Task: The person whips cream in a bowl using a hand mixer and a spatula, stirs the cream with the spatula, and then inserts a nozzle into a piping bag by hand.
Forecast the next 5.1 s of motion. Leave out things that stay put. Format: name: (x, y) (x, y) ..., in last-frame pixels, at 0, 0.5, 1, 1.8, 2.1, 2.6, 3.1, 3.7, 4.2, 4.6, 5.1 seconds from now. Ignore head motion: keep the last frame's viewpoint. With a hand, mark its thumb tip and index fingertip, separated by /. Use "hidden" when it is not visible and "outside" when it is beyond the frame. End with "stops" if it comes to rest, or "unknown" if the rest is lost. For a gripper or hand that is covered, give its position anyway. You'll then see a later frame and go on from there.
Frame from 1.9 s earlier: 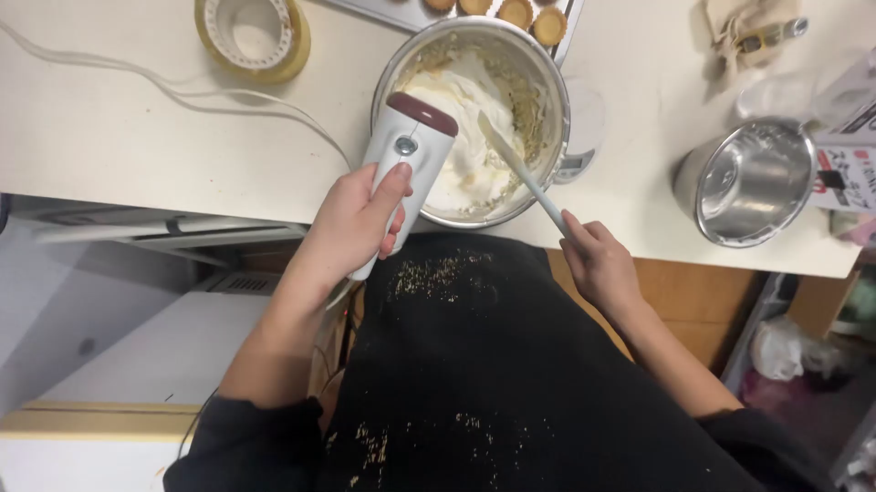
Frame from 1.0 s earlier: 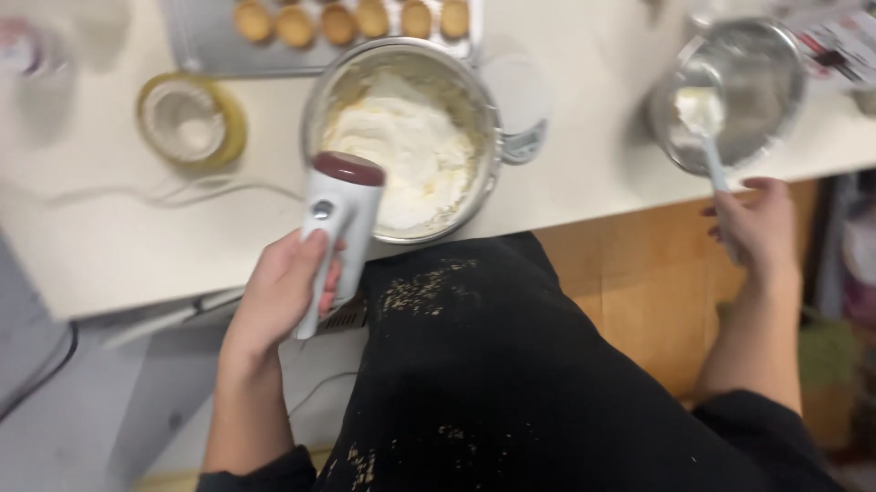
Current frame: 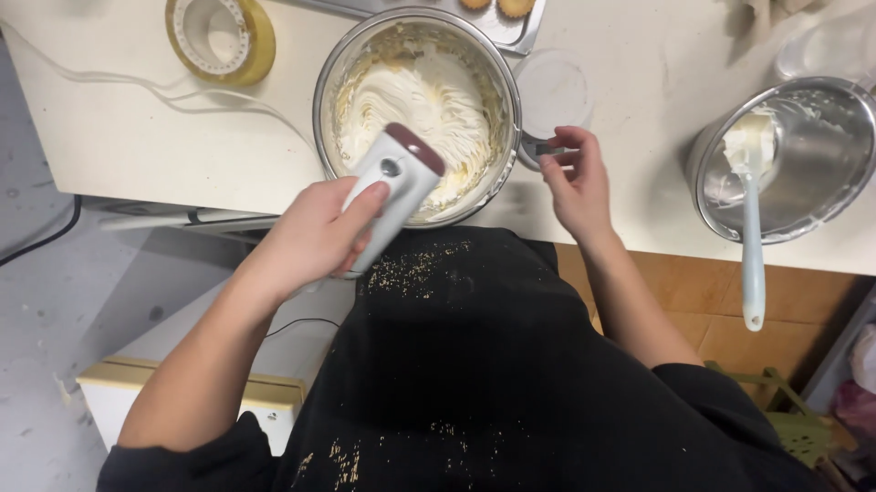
white hand mixer with maroon front: (387, 187) (405, 160) (397, 142) (448, 175) (399, 206) (399, 193) (407, 180) (357, 204) (325, 192) (333, 186) (376, 178)
steel mixing bowl of whipped cream: (418, 118) (421, 126) (425, 131) (428, 121) (430, 128) (426, 123) (426, 137) (413, 129) (414, 125) (417, 133) (417, 137)
left hand: (380, 186)/(374, 225) (384, 157)/(394, 197) (382, 148)/(399, 172) (451, 189)/(449, 219) (414, 217)/(406, 231) (387, 179)/(393, 214) (393, 180)/(403, 207) (320, 193)/(336, 221) (309, 214)/(306, 230) (320, 204)/(323, 222) (364, 196)/(370, 215)
right hand: (543, 159)/(556, 131) (528, 121)/(526, 109) (527, 127)/(529, 120) (539, 122)/(528, 122) (548, 122)/(531, 122) (543, 122)/(528, 124) (537, 133)/(519, 136) (530, 144)/(516, 142) (531, 145)/(520, 144) (527, 145)/(517, 144) (522, 144)/(511, 141)

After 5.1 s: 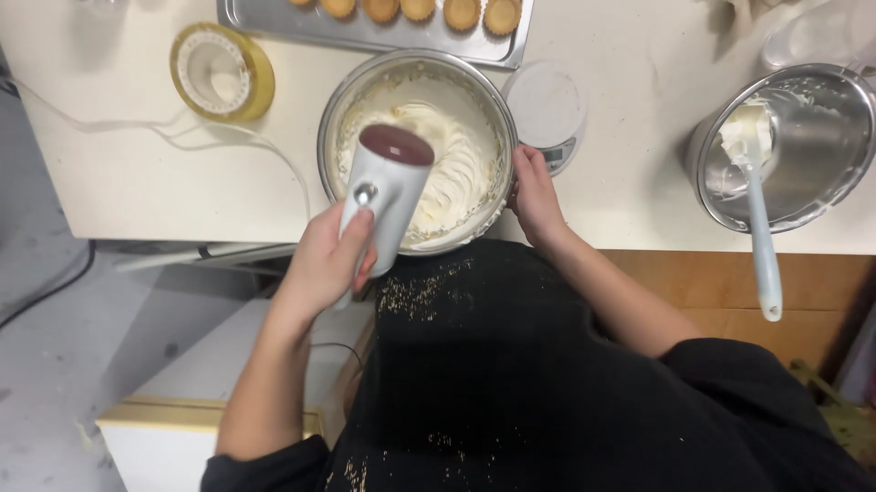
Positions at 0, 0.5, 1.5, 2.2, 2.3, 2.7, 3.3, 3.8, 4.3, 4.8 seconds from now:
white hand mixer with maroon front: (379, 194) (418, 171) (418, 163) (367, 171) (399, 169) (348, 158) (417, 219) (342, 198) (312, 174) (318, 160)
light blue spatula: (758, 212) (758, 212) (758, 212) (758, 212) (758, 212) (758, 212) (758, 212) (759, 191) (665, 210) (487, 155)
left hand: (369, 212)/(376, 231) (414, 194)/(419, 210) (407, 184)/(415, 202) (365, 190)/(363, 195) (394, 193)/(392, 201) (315, 138)/(338, 173) (405, 214)/(401, 244) (312, 200)/(324, 213) (291, 182)/(304, 189) (319, 151)/(317, 151)
right hand: (521, 151)/(510, 149) (524, 145)/(511, 144) (528, 138)/(517, 133) (531, 134)/(519, 131) (534, 135)/(521, 132) (529, 138)/(518, 134) (534, 137)/(521, 131) (730, 237)/(781, 229) (695, 276)/(717, 243) (529, 179)/(547, 176)

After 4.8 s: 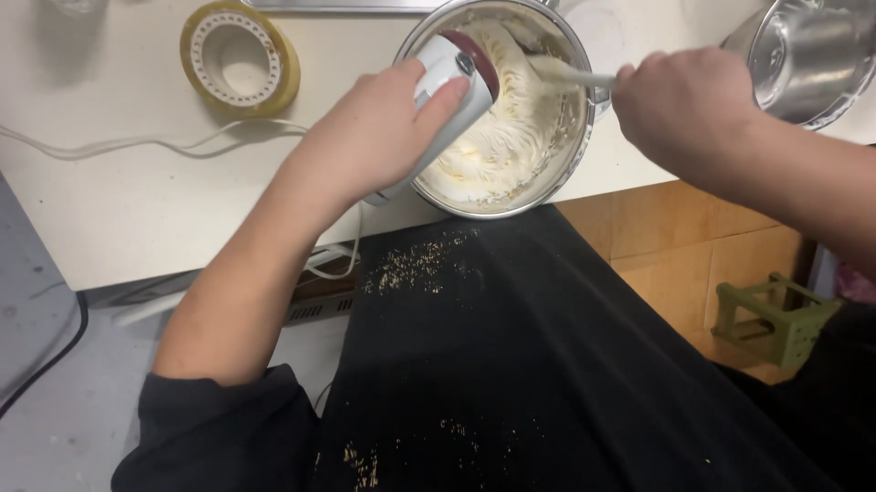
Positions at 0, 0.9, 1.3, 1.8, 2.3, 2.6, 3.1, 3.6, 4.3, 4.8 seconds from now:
white hand mixer with maroon front: (441, 104) (445, 72) (449, 60) (436, 52) (441, 73) (475, 123) (502, 105) (493, 135) (533, 151) (514, 203)
light blue spatula: (589, 79) (526, 212) (518, 181) (575, 174) (589, 166) (613, 137) (614, 129) (617, 104) (611, 100) (568, 66)
left hand: (460, 84)/(424, 101) (471, 40)/(438, 51) (472, 0)/(465, 6) outside/(427, 47) (451, 63)/(430, 90) (479, 117)/(457, 137) (511, 131)/(477, 135) (501, 147)/(485, 161) (545, 175)/(513, 165) (567, 224)/(522, 219)
right hand: (637, 95)/(647, 92) (545, 227)/(562, 246) (532, 186)/(515, 206) (605, 185)/(608, 216) (620, 208)/(623, 216) (644, 189)/(632, 193) (634, 176)/(618, 179) (658, 147)/(646, 144) (647, 143)/(629, 146) (642, 76)/(626, 53)

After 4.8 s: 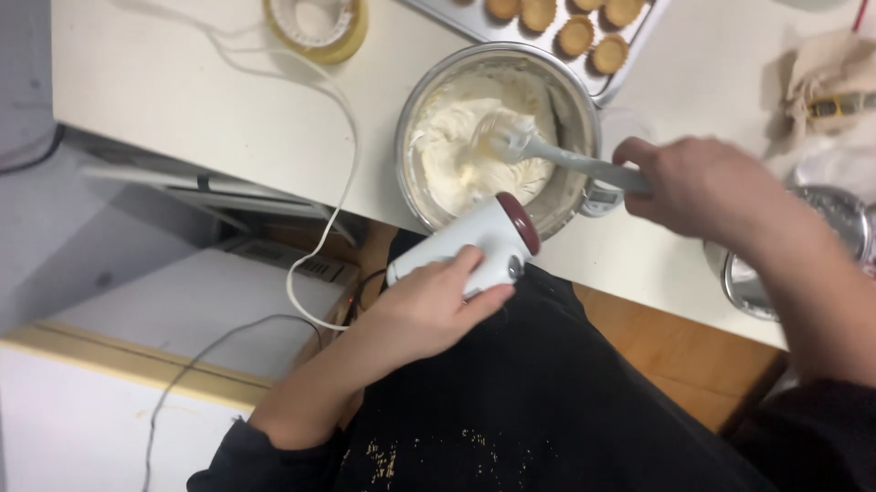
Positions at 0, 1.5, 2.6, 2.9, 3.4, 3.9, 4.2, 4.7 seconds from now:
white hand mixer with maroon front: (472, 250) (463, 244) (440, 180) (431, 159) (443, 149) (472, 179) (470, 171) (470, 138)
light blue spatula: (572, 161) (540, 35) (540, 208) (532, 222) (555, 222) (538, 206) (521, 231) (543, 277)
left hand: (505, 290)/(475, 267) (495, 275)/(467, 265) (440, 194)/(432, 198) (424, 170)/(426, 175) (422, 166)/(430, 172) (449, 206)/(448, 208) (460, 183)/(459, 185) (460, 156)/(452, 159)
right hand: (631, 202)/(629, 176) outside (550, 277)/(560, 249) (532, 295)/(543, 269) (556, 292)/(558, 269) (531, 267)/(541, 240) (516, 298)/(529, 264) (551, 357)/(559, 316)

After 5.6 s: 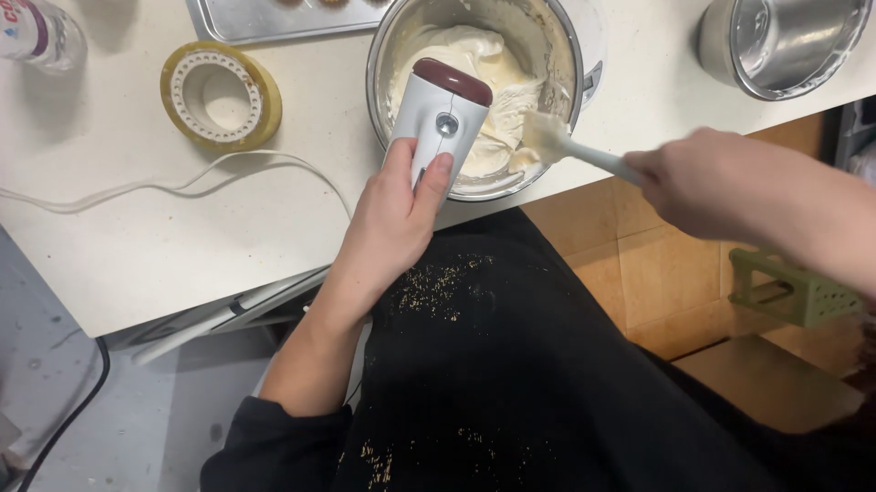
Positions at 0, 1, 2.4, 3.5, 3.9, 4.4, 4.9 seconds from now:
white hand mixer with maroon front: (437, 130) (431, 130) (424, 135) (424, 110) (458, 154) (480, 135) (505, 126)
light blue spatula: (597, 157) (558, 159) (545, 124) (536, 124) (614, 117) (645, 97) (653, 63)
left hand: (445, 156)/(430, 158) (435, 153)/(427, 165) (441, 156)/(427, 168) (434, 118)/(430, 140) (466, 159)/(456, 181) (494, 144)/(478, 159) (517, 147)/(502, 158)
right hand: (644, 179)/(626, 174) (601, 234)/(601, 205) (613, 92)/(618, 94) (602, 116)/(605, 112) (698, 111)/(683, 102) (746, 119)/(730, 95) (734, 93)/(723, 74)

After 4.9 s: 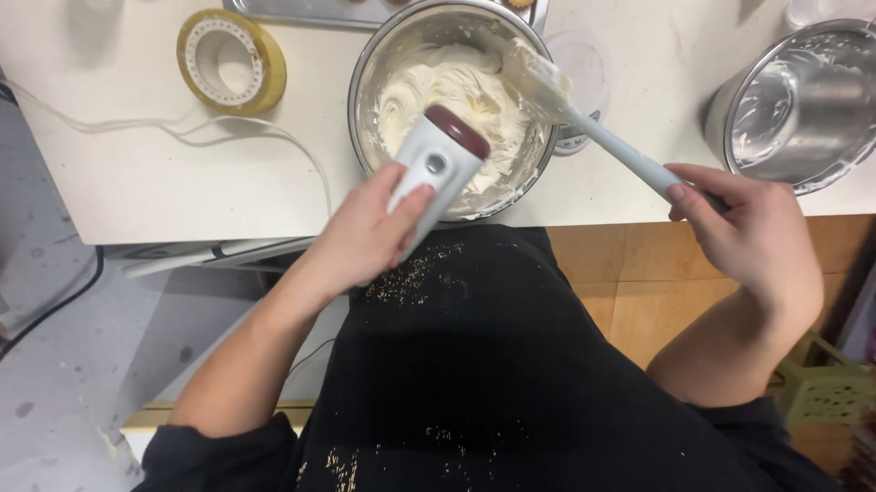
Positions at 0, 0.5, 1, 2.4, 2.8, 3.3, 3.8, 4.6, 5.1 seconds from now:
white hand mixer with maroon front: (433, 169) (460, 188) (428, 188) (342, 199) (340, 204) (345, 204) (349, 197) (351, 169) (350, 161)
light blue spatula: (609, 141) (621, 128) (629, 117) (431, 72) (428, 88) (427, 84) (441, 83) (485, 73) (489, 87)
left hand: (432, 192)/(431, 195) (458, 204)/(453, 202) (451, 213)/(428, 211) (359, 225)/(358, 229) (356, 231)/(351, 238) (361, 236)/(353, 238) (361, 232)/(353, 234) (357, 205)/(364, 209) (352, 195)/(362, 195)
right hand: (672, 191)/(672, 169) (683, 172)/(684, 152) (699, 162)/(694, 141) (489, 65)/(482, 64) (481, 84)/(467, 76) (485, 80)/(467, 70) (510, 75)/(492, 66) (530, 89)/(551, 85) (540, 110)/(557, 107)

